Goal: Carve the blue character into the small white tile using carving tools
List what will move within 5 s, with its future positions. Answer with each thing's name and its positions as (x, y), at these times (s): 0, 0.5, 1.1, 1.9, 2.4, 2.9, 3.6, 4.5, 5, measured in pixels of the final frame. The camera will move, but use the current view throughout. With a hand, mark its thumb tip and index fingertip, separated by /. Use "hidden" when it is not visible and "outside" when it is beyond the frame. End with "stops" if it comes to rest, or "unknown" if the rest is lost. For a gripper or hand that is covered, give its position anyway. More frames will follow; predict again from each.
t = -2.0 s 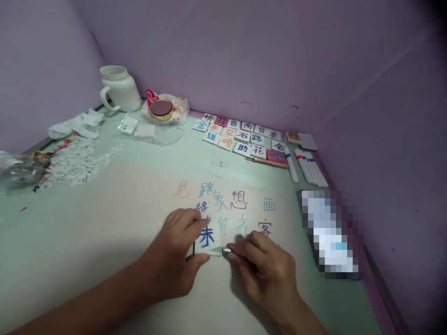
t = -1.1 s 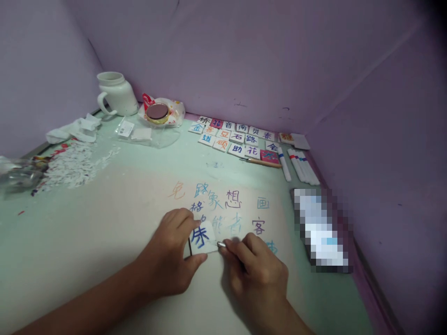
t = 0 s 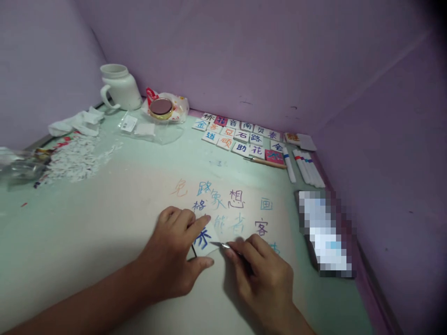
pen-style carving knife: (240, 256) (249, 243) (238, 251) (237, 250) (242, 252) (240, 252) (236, 251) (244, 253) (238, 254)
left hand: (205, 253)/(212, 222) (205, 253)/(210, 223) (204, 254)/(208, 225) (205, 251)/(209, 223) (204, 250)/(211, 224) (202, 250)/(212, 225) (199, 251)/(211, 225) (193, 254)/(212, 229) (193, 251)/(211, 224)
right hand: (235, 249)/(229, 247) (256, 250)/(244, 253) (243, 251)/(228, 243) (233, 245)/(225, 245) (238, 246)/(226, 248) (236, 247)/(225, 246) (235, 247)/(227, 244) (239, 249)/(229, 250) (234, 251)/(226, 247)

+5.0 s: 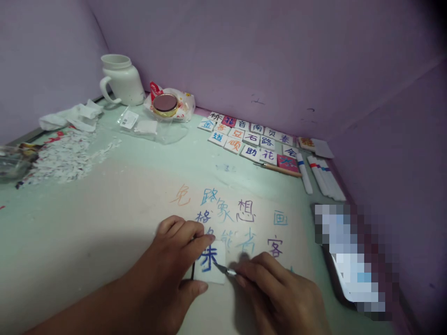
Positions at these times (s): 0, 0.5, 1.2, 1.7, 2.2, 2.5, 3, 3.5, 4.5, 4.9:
pen-style carving knife: (249, 282) (256, 286) hidden hidden (260, 268) (274, 263) (252, 288) (249, 290) (248, 285) (248, 281)
right hand: (244, 278)/(233, 271) (249, 280)/(235, 283) (224, 286)/(223, 275) unknown

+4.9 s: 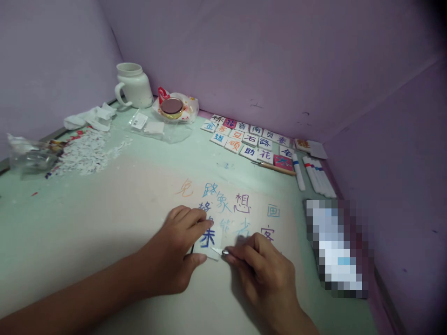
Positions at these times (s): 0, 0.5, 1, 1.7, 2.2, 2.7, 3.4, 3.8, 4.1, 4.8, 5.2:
right hand: (233, 253)/(229, 252) (234, 252)/(229, 252) (235, 254)/(230, 255) (237, 252)/(230, 251) (241, 253)/(230, 249) (246, 254)/(234, 246) (240, 256)/(231, 248) (237, 251)/(229, 247) (234, 250)/(228, 250) (238, 252)/(229, 254) (238, 251)/(229, 249)

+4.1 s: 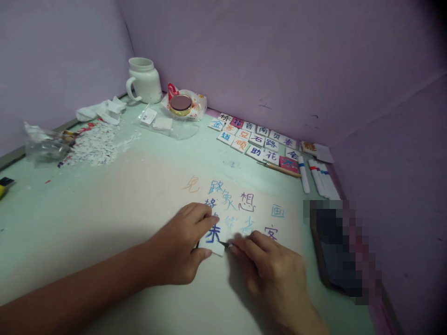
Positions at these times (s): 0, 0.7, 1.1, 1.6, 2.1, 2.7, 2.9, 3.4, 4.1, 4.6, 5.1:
small white tile with blue 朱 character: (212, 236) (213, 237) (213, 237) (213, 237) (213, 237) (214, 237) (213, 238) (211, 245) (211, 248) stops
pen-style carving knife: (246, 251) (250, 255) (245, 256) (244, 255) (248, 263) (248, 260) (249, 262) (251, 256) (244, 258) (243, 255) (244, 254)
left hand: (206, 247)/(221, 223) (205, 247)/(223, 225) (206, 248)/(224, 225) (206, 247)/(223, 225) (205, 247)/(223, 225) (206, 249)/(219, 224) (206, 251)/(220, 223) (213, 263)/(218, 225) (206, 252)/(215, 236) (208, 256)/(210, 244) (208, 255)/(210, 244)
right hand: (239, 246)/(232, 246) (243, 248)/(233, 249) (243, 247)/(233, 245) (240, 245)/(233, 250) (239, 256)/(232, 259) (245, 250)/(237, 250) (243, 251)/(236, 254) (246, 248)/(237, 246) (239, 248)/(233, 250) (240, 247)/(233, 249) (240, 248)/(235, 255)

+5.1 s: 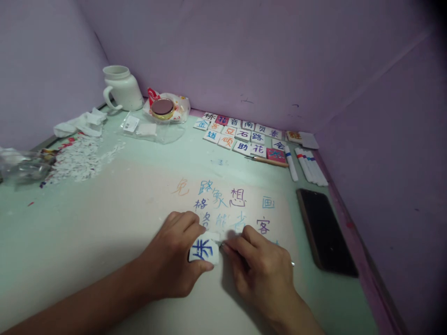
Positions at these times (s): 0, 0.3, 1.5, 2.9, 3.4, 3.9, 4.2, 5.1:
small white tile with blue 朱 character: (204, 249) (204, 249) (206, 248) (209, 239) (211, 236) (204, 226) stops
pen-style carving knife: (237, 249) (238, 253) (242, 248) (255, 239) (260, 232) (264, 238) (263, 236) (237, 247)
left hand: (203, 256)/(203, 245) (203, 256)/(205, 243) (204, 257)/(210, 236) (194, 250)/(215, 225) (192, 240)/(213, 231) (192, 241)/(202, 210) (193, 240)/(201, 212) (196, 239)/(203, 216)
right hand: (233, 244)/(229, 252) (233, 247)/(226, 251) (233, 246)/(235, 255) (249, 236)/(242, 234) (255, 230)/(248, 227) (257, 232)/(250, 229) (256, 231)/(248, 229) (232, 244)/(223, 239)

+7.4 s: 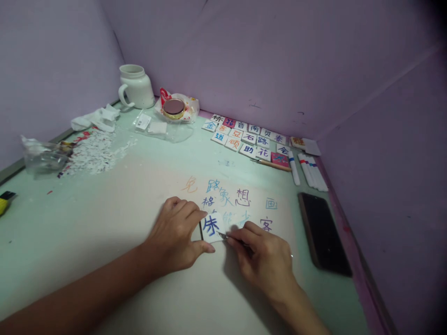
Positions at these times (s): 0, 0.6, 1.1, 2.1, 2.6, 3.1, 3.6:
small white tile with blue 朱 character: (212, 226) (211, 232) (212, 234) stops
pen-style carving knife: (242, 242) (243, 246) (243, 245) (244, 247) (243, 245) (250, 248) (243, 247)
left hand: (213, 245)/(206, 217) (216, 251)/(205, 222) (212, 243)/(219, 224) (215, 248)/(215, 223) stops
right hand: (234, 236)/(228, 237) (234, 239)/(229, 240) (233, 238)/(231, 241) (238, 242)/(234, 246) (236, 243)/(234, 248) (243, 244)/(237, 244) (238, 241)/(233, 241)

